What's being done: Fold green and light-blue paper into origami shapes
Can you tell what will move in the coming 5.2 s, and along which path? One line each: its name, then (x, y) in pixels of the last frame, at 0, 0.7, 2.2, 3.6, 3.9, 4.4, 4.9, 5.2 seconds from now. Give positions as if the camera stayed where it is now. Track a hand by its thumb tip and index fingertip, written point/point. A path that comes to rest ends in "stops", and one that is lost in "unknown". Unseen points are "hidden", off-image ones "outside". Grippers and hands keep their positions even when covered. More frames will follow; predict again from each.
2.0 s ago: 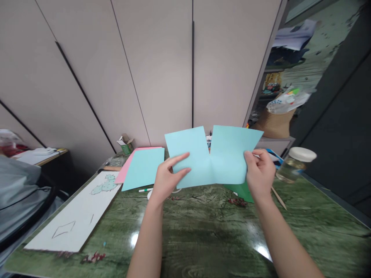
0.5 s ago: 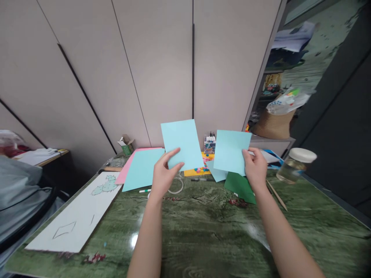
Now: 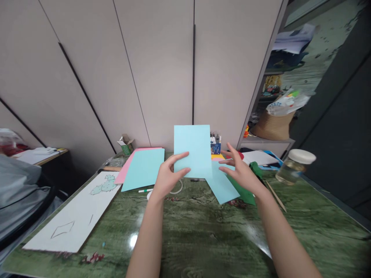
light-blue paper half: (192, 151) (218, 160) (217, 160) (216, 159) (216, 158) (204, 153) (203, 150) (201, 149)
left hand: (190, 168)/(188, 153) (210, 186)/(211, 164) (212, 183)/(218, 168) (210, 180)/(217, 166) (211, 181)/(216, 167) (210, 175)/(202, 155) (207, 173)/(200, 154) (205, 172)/(202, 157)
right hand: (222, 168)/(228, 145) (220, 168)/(225, 169) (218, 166)/(217, 162) (218, 167)/(216, 169) (218, 168)/(215, 169) (208, 177)/(211, 184) (207, 178)/(210, 183) (204, 183)/(209, 182)

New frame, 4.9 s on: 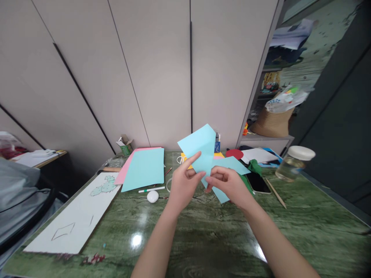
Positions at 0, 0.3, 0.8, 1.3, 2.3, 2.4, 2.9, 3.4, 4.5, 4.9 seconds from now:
light-blue paper half: (202, 149) (200, 148) (199, 147) (217, 156) (223, 157) (220, 157) (217, 158) (218, 156) (213, 155) (214, 154)
left hand: (206, 172)/(199, 153) (204, 171)/(201, 156) (204, 170)/(199, 154) (213, 181)/(216, 164) (216, 183)/(215, 160) (212, 177)/(212, 162) (209, 175)/(208, 159) (209, 175)/(208, 159) (210, 177)/(207, 157) (213, 184)/(207, 154)
right hand: (206, 177)/(210, 182) (204, 182)/(209, 181) (203, 184)/(209, 180) (219, 166)/(216, 161) (223, 166)/(220, 161) (221, 167)/(218, 162) (216, 171)/(212, 167) (213, 173)/(211, 173) (212, 173)/(213, 179) (213, 171)/(216, 179)

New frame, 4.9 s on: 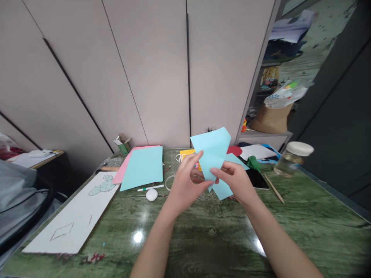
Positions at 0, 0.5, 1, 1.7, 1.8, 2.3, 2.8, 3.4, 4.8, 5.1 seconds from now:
light-blue paper half: (212, 151) (220, 155) (225, 155) (224, 152) (224, 152) (228, 150) (229, 151) (224, 151) (217, 156) (218, 155)
left hand: (211, 181)/(204, 152) (215, 190)/(214, 156) (217, 189)/(223, 174) (221, 191)/(225, 183) (221, 191)/(226, 183) (222, 189)/(229, 181) (219, 187)/(222, 179) (220, 186)/(222, 173) (212, 178)/(211, 158) (210, 176)/(213, 167)
right hand: (211, 169)/(214, 177) (215, 166)/(212, 161) (217, 166)/(217, 165) (219, 162)/(218, 161) (220, 162)/(217, 160) (223, 160)/(221, 156) (222, 159)/(221, 156) (218, 162)/(218, 162) (218, 164)/(216, 164) (218, 164)/(218, 166)

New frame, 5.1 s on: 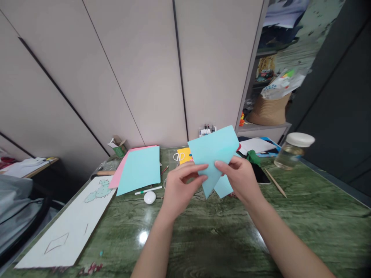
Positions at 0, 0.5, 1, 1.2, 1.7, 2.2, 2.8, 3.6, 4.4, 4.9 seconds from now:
light-blue paper half: (213, 154) (203, 150) (200, 149) (200, 148) (197, 145) (195, 143) (193, 141) (191, 140) (199, 145) (199, 146)
left hand: (206, 177)/(209, 167) (199, 172)/(199, 157) (200, 173)/(197, 154) (201, 176)/(197, 152) (203, 178)/(194, 148) (201, 174)/(192, 147) (200, 175)/(189, 145) (198, 175)/(187, 145) (201, 179)/(194, 147) (202, 179)/(195, 147)
right hand: (214, 163)/(214, 166) (205, 169)/(213, 179) (203, 171)/(214, 182) (203, 171)/(214, 183) (202, 172)/(211, 183) (200, 173)/(209, 185) (200, 173)/(208, 185) (200, 176)/(207, 185) (203, 184)/(202, 190) (204, 186)/(201, 190)

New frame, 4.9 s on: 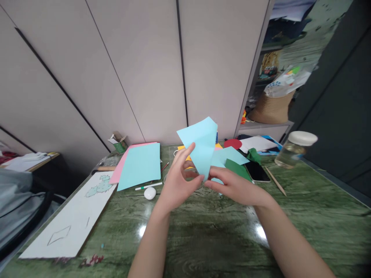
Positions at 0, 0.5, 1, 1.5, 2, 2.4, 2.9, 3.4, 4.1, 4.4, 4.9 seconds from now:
light-blue paper half: (201, 142) (193, 137) (188, 134) (184, 132) (189, 132) (212, 143) (216, 146) (226, 148) (229, 146) (241, 142) (235, 143)
left hand: (203, 176)/(196, 144) (201, 170)/(189, 140) (199, 168)/(185, 139) (197, 167)/(180, 138) (201, 168)/(185, 139) (212, 182)/(206, 147) (213, 185)/(210, 150) (215, 188)/(226, 174) (216, 185)/(222, 172) (217, 178)/(212, 158) (216, 182)/(222, 167)
right hand: (205, 183)/(201, 187) (203, 178)/(205, 187) (202, 174)/(207, 182) (200, 174)/(207, 180) (208, 165)/(207, 169) (215, 160)/(220, 168) (218, 160)/(215, 159) (223, 156)/(220, 158) (226, 152)/(224, 153) (237, 147)/(234, 145) (233, 149)/(230, 147)

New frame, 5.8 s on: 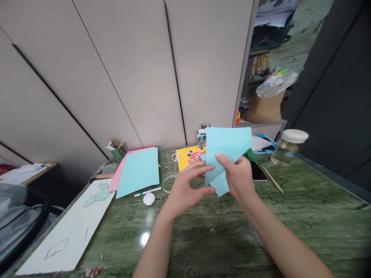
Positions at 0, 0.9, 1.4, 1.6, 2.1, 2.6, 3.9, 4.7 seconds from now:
light-blue paper half: (226, 148) (221, 150) (221, 150) (220, 150) (225, 149) (230, 148) (209, 146) (219, 146)
left hand: (215, 188)/(215, 167) (213, 187)/(210, 157) (211, 187)/(210, 156) (211, 187)/(208, 155) (211, 188)/(210, 157) (213, 191)/(209, 159) (208, 181)/(197, 149) (213, 185)/(205, 155)
right hand: (217, 155)/(216, 150) (215, 157)/(213, 153) (214, 157)/(213, 153) (213, 158)/(213, 153) (215, 159)/(215, 157) (220, 164)/(217, 162) (214, 158)/(219, 166) (233, 148)/(238, 155)

